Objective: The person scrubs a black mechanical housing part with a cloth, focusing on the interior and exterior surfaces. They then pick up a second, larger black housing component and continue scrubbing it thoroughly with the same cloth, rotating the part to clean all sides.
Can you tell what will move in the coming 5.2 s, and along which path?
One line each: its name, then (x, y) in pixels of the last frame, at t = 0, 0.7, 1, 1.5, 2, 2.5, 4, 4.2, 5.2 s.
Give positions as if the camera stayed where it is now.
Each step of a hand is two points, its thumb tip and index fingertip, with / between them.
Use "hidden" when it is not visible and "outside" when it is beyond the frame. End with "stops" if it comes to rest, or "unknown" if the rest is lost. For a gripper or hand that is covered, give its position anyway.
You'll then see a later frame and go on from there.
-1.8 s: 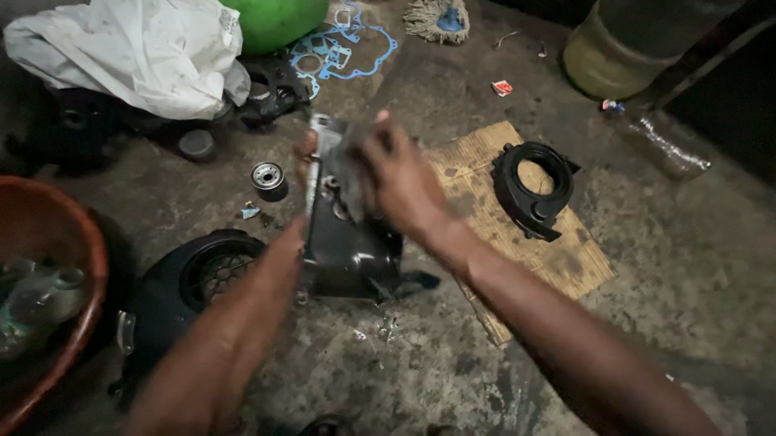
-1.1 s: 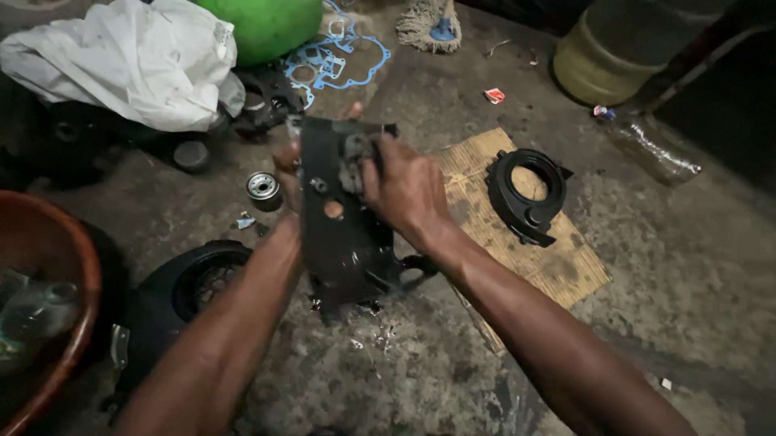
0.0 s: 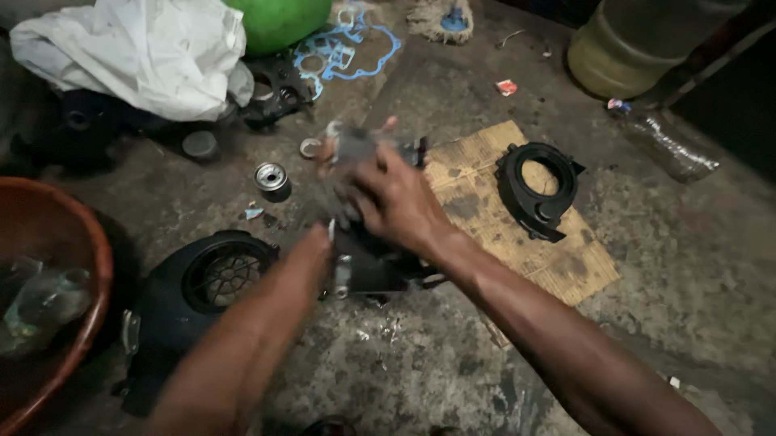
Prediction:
black metal shroud with holes: (370, 224) (367, 193) (353, 174) (354, 177) (351, 170) (360, 98) (346, 117) (328, 116) (370, 127)
grey cloth: (346, 182) (330, 193) (333, 217) (331, 226) (336, 219) (360, 166) (376, 180) (341, 189) (352, 185)
left hand: (325, 134)/(387, 122) (321, 128)/(372, 105) (319, 120)/(373, 96) (307, 112)/(383, 75) (299, 94)/(361, 69) (323, 109)/(364, 117) (315, 120)/(343, 114) (313, 126)/(346, 126) (318, 134)/(364, 139)
right hand: (354, 214)/(340, 191) (351, 167)/(361, 158) (353, 201)/(352, 192) (354, 229)/(339, 214) (347, 270)/(323, 208) (377, 216)/(348, 154) (384, 186)/(382, 152) (343, 225)/(345, 168) (373, 211)/(353, 196)

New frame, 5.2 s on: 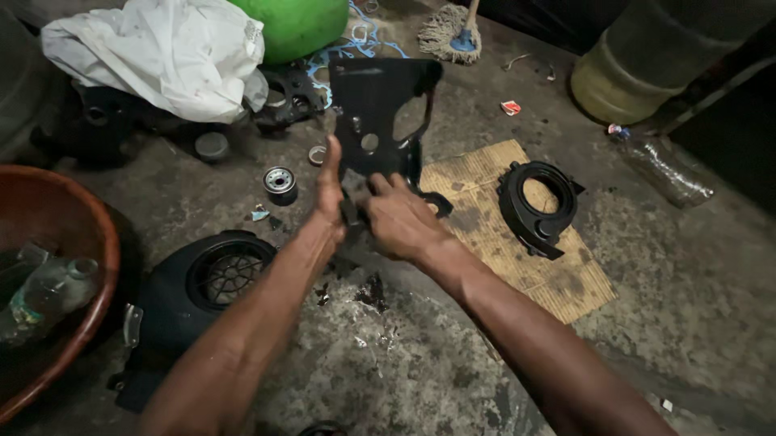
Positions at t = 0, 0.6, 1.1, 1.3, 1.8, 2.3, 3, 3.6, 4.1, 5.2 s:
black metal shroud with holes: (378, 139) (405, 145) (397, 145) (393, 154) (406, 149) (404, 156) (429, 156) (420, 156) (417, 155) (405, 156)
grey cloth: (359, 194) (376, 205) (369, 190) (369, 226) (420, 182) (380, 211) (404, 188) (417, 173) (425, 163) (375, 207)
left hand: (328, 144)/(371, 151) (353, 145)/(393, 153) (349, 139)/(388, 174) (355, 148)/(390, 170) (380, 166)/(402, 186) (348, 175)/(388, 179) (376, 167)/(392, 167) (380, 166)/(398, 166) (373, 165)/(395, 173) (339, 164)/(379, 166)
right hand: (378, 220)/(359, 205) (383, 216)/(380, 188) (373, 213)/(366, 189) (386, 229)/(372, 216) (441, 172)/(434, 151) (397, 218)/(394, 197) (414, 194)/(422, 173) (416, 181)/(434, 162) (417, 178)/(440, 165) (389, 217)/(391, 199)

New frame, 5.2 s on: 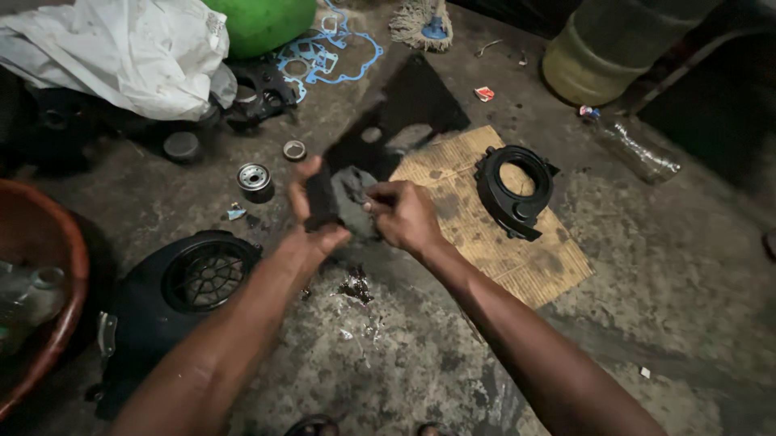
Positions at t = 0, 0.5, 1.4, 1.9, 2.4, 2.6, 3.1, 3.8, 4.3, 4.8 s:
black metal shroud with holes: (382, 143) (370, 137) (375, 141) (371, 145) (358, 156) (370, 161) (408, 163) (414, 157) (424, 150) (419, 155)
grey cloth: (355, 197) (356, 214) (357, 194) (355, 196) (430, 203) (430, 160) (447, 149) (461, 154) (465, 142) (462, 162)
left hand: (314, 155)/(356, 155) (307, 162)/(332, 154) (315, 155)/(350, 151) (313, 161)/(346, 155) (317, 149)/(351, 159) (336, 154)/(368, 166) (382, 167)/(414, 173) (381, 160)/(410, 165) (388, 145)/(428, 161) (382, 147)/(417, 165)
right hand: (370, 207)/(370, 189) (378, 234)/(372, 221) (375, 223)/(343, 190) (367, 211)/(352, 193) (434, 188)/(424, 188) (441, 161)/(446, 142) (445, 155)/(459, 137) (470, 150)/(468, 151) (478, 141)/(480, 142) (469, 159)/(468, 158)

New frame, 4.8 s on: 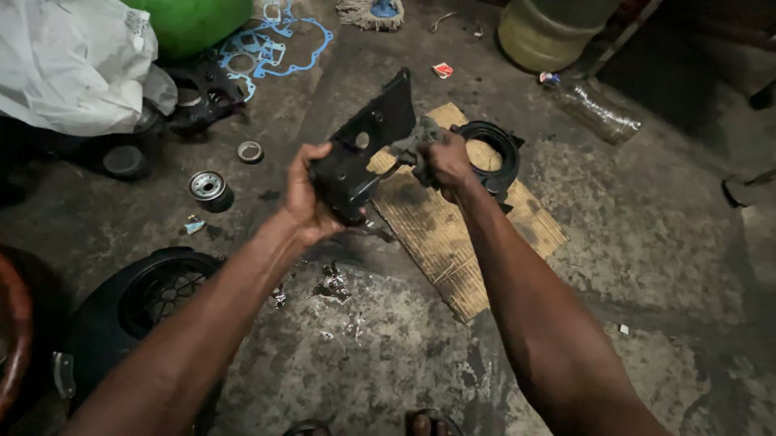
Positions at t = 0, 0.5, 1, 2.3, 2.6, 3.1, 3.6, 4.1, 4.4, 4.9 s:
black metal shroud with holes: (364, 148) (368, 145) (384, 143) (356, 159) (361, 162) (360, 184) (341, 187) (334, 168) (357, 161) (472, 127)
grey cloth: (418, 148) (425, 133) (433, 126) (421, 163) (425, 161) (377, 156) (344, 150) (330, 157) (411, 152) (553, 114)
left hand: (322, 144)/(365, 158) (319, 141)/(375, 149) (342, 148)/(384, 152) (303, 155)/(342, 162) (310, 165)/(342, 170) (350, 224)/(337, 138) (351, 217)/(323, 134) (343, 197)/(299, 123) (358, 194)/(311, 123) (467, 164)/(427, 103)
right hand: (425, 144)/(425, 144) (427, 135)/(424, 126) (444, 119)/(439, 123) (429, 154)/(416, 158) (432, 148)/(421, 151) (384, 156)/(376, 145) (348, 145)/(349, 133) (343, 167)/(339, 149) (422, 159)/(414, 143) (560, 106)/(556, 116)

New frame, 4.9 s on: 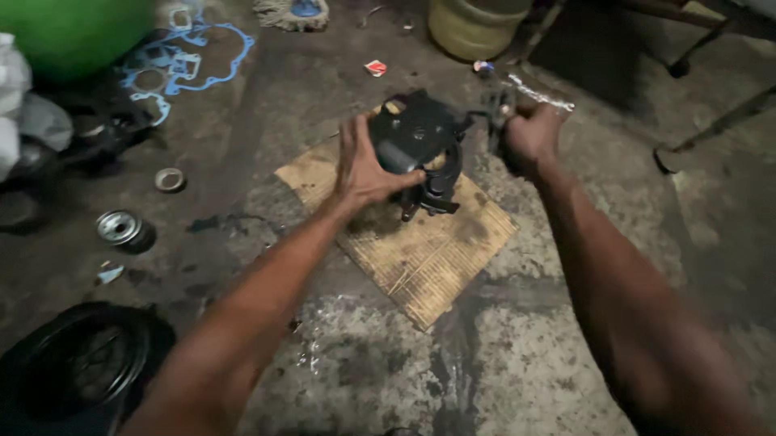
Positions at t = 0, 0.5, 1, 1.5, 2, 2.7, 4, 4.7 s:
black metal shroud with holes: (415, 138) (425, 188) (416, 168) stops
grey cloth: (500, 119) (421, 146) (406, 140) (276, 174) (316, 192) (367, 177) (254, 180) (252, 250)
large black fan cover with round grille: (73, 381) (73, 381) (73, 381) (141, 376) (111, 393) (266, 256) (282, 257) (287, 252)
left hand: (415, 175)/(369, 112) (410, 172)/(411, 125) (273, 167)/(280, 143) (139, 312)/(125, 290) (144, 322)/(97, 277) (325, 211)/(308, 159) (263, 288)/(218, 198) (260, 290)/(227, 198)
right hand: (505, 111)/(503, 121) (422, 118)/(408, 143) (397, 131)/(403, 136) (273, 188)/(286, 173) (317, 204)/(328, 193) (362, 151)/(350, 161) (261, 207)/(265, 174) (265, 271)/(261, 231)

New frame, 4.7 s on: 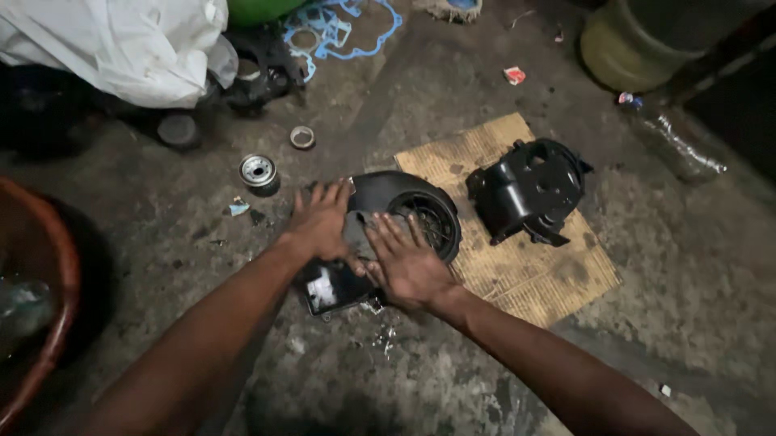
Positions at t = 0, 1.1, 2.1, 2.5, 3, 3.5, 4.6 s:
grey cloth: (361, 236) (381, 291) (419, 181) (377, 198) (357, 187) (341, 178) (472, 211)
left hand: (357, 275)/(344, 180) (370, 268)/(348, 184) (388, 253)/(362, 176) (376, 246)/(360, 170) (385, 257)/(363, 200) (384, 247)/(365, 224) (397, 262)/(376, 214)
right hand: (370, 260)/(371, 220) (417, 299)/(392, 268) (401, 198)/(412, 170) (369, 223)/(365, 196) (354, 200)/(357, 171) (343, 200)/(333, 185) (471, 231)/(459, 200)

